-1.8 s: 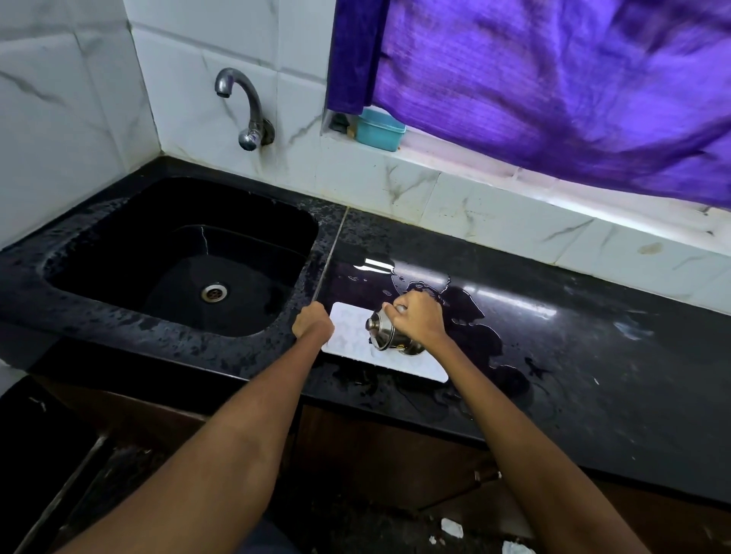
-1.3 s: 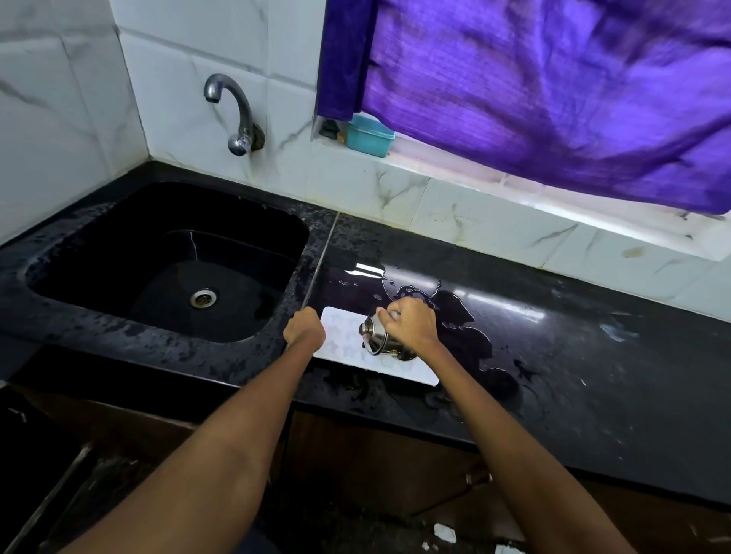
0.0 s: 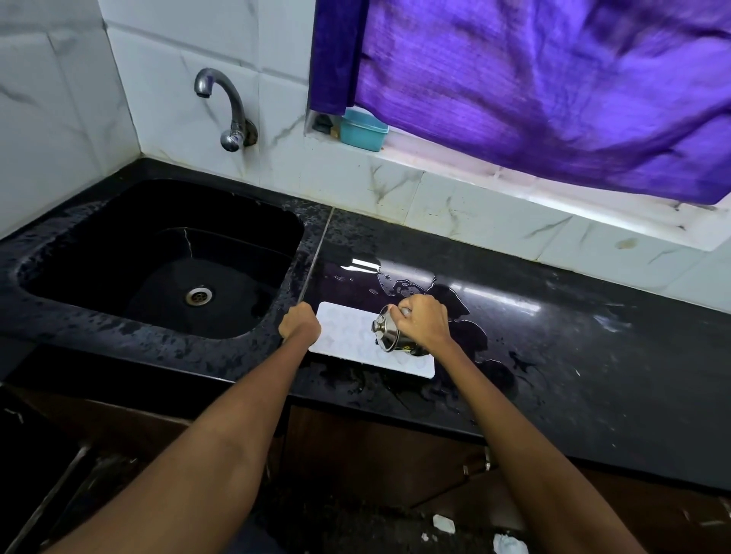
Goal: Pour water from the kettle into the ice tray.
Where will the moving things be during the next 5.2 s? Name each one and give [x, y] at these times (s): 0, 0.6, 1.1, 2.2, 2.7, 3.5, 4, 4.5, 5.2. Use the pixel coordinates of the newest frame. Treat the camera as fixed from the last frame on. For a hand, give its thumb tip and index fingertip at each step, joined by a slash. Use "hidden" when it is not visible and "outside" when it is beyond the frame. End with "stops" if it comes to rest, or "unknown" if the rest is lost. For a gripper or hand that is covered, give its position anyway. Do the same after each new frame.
small steel kettle: [399, 331] [412, 329] [419, 336] [422, 335] [434, 341] [431, 342] [430, 340] [455, 346] [439, 347]
right hand: [395, 306]/[416, 320] [414, 301]/[436, 315] [417, 310]/[439, 324] [420, 309]/[443, 323] [433, 315]/[455, 332] [428, 319]/[446, 338] [426, 315]/[438, 335] [455, 320]/[478, 337] [435, 323]/[447, 340]

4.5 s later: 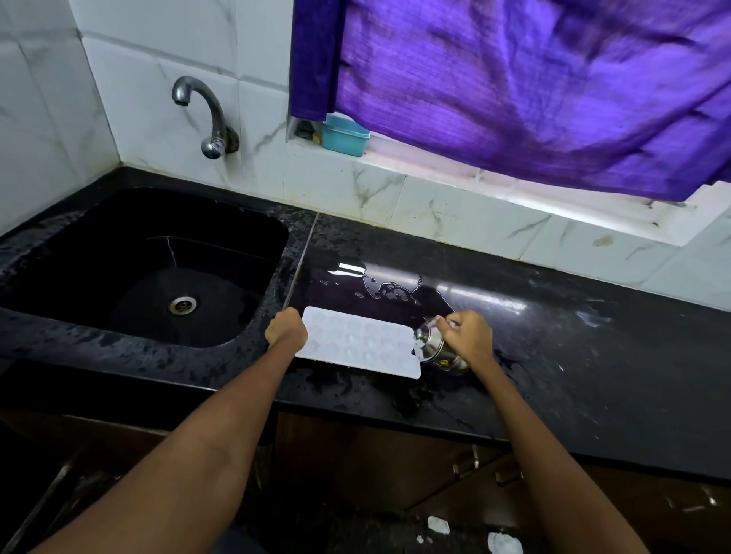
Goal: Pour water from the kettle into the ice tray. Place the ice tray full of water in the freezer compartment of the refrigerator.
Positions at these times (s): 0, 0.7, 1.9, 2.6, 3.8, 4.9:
small steel kettle: [440, 346] [424, 347] [416, 339] [456, 333] [463, 325] [463, 325]
white ice tray: [359, 342] [358, 342] [358, 343] [359, 342] [358, 343] [467, 499]
left hand: [294, 329]/[285, 317] [294, 330]/[286, 321] [294, 330]/[287, 322] [298, 331]/[288, 323] [296, 334]/[295, 332] [422, 412]/[428, 412]
right hand: [439, 321]/[461, 336] [419, 324]/[431, 340] [408, 314]/[421, 330] [474, 317]/[475, 333] [422, 351]/[419, 360] outside

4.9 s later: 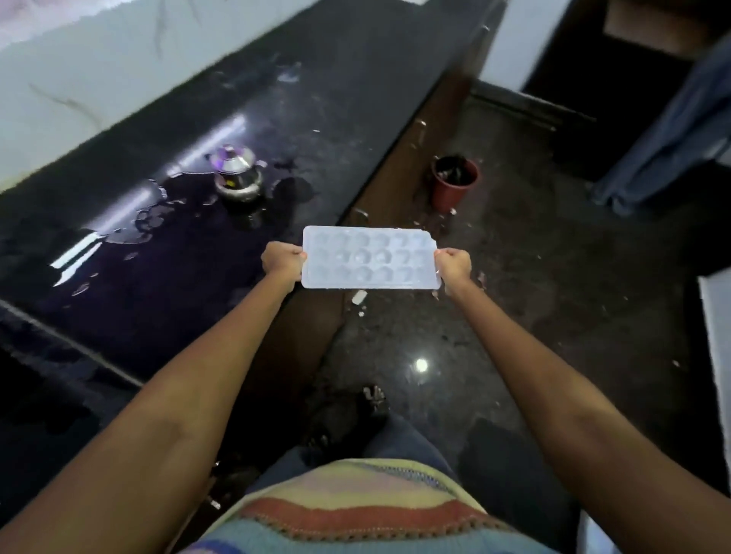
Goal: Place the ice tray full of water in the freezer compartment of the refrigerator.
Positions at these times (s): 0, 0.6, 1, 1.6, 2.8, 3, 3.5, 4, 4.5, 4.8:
white ice tray: [369, 258] [503, 321] [591, 394] outside outside outside outside outside outside outside
left hand: [297, 257]/[300, 252] [454, 285]/[452, 281] [550, 336]/[547, 334] [720, 446]/[715, 447] outside outside outside outside outside outside
right hand: [437, 258]/[428, 258] [564, 364]/[551, 358] [655, 466]/[641, 453] outside outside outside outside outside outside outside

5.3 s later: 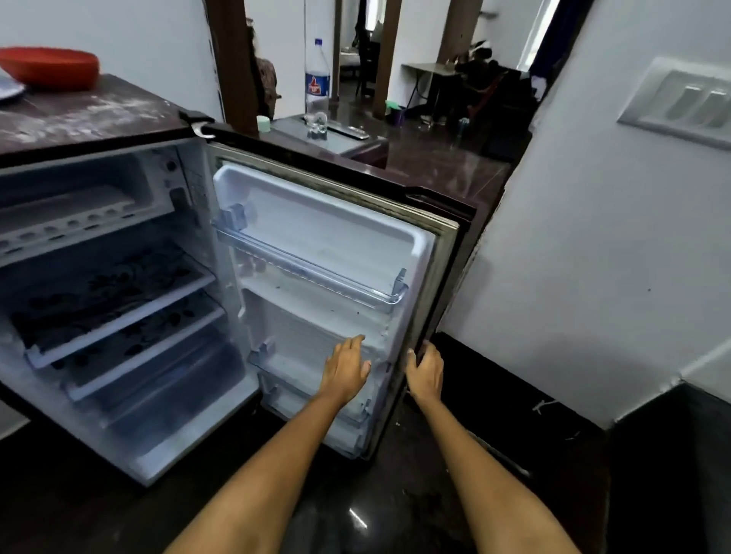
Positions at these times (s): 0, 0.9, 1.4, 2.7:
maroon refrigerator door: [326, 291] [313, 315] [217, 341] [135, 271]
left hand: [367, 358]/[361, 331] [373, 425]/[333, 383] [263, 451]/[197, 446] [21, 426]/outside
right hand: [411, 353]/[424, 345] [417, 355]/[421, 348] [279, 418]/[284, 383] outside/[33, 375]

